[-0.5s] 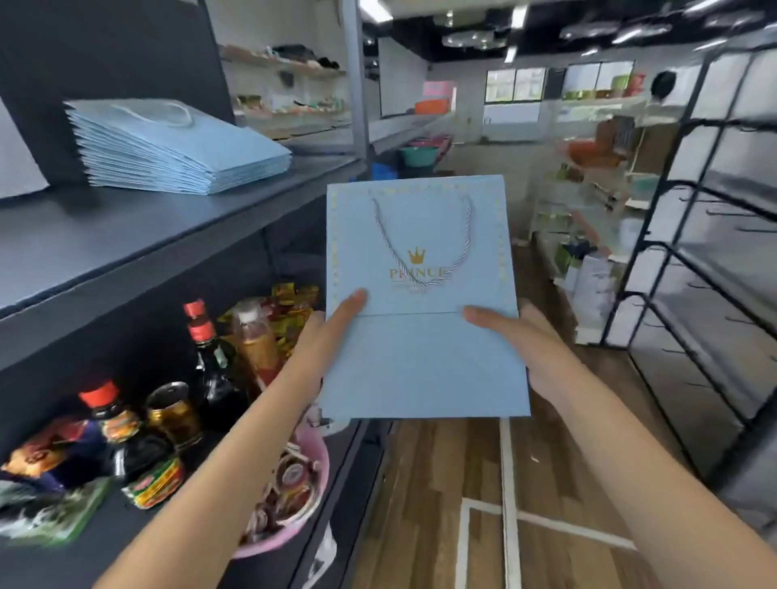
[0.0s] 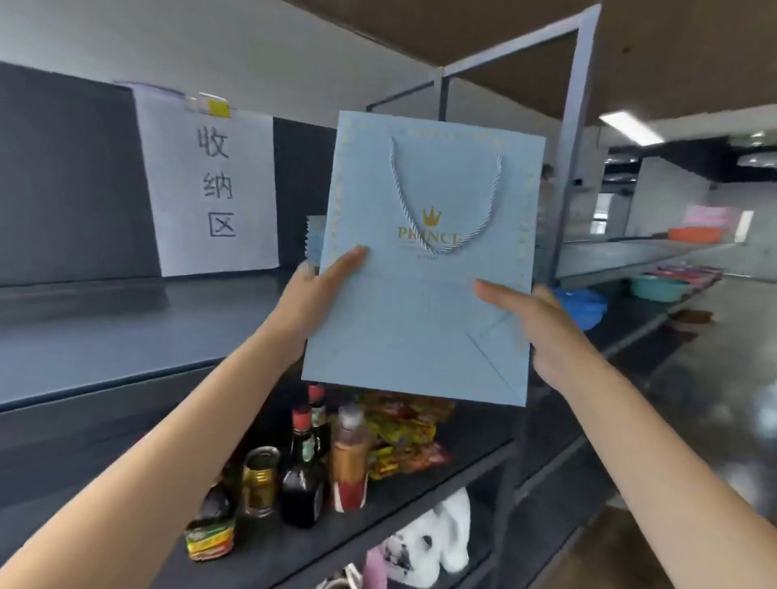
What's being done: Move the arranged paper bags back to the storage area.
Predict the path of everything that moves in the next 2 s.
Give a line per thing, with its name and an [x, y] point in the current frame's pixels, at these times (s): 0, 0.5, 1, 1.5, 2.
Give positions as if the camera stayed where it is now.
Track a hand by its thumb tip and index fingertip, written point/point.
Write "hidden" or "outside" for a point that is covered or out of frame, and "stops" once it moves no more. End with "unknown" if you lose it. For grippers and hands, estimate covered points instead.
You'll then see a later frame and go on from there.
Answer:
stack of light blue paper bags: [426, 259] [238, 210] [222, 231] [221, 271] [223, 278]
left hand: [366, 251]/[367, 271] [182, 201]/[154, 222] [194, 240]/[164, 255] [180, 265]/[151, 298] [180, 267]/[140, 300]
right hand: [472, 288]/[480, 275] [281, 235]/[286, 213] [264, 220]/[261, 240] [265, 249]/[278, 252] [273, 254]/[286, 252]

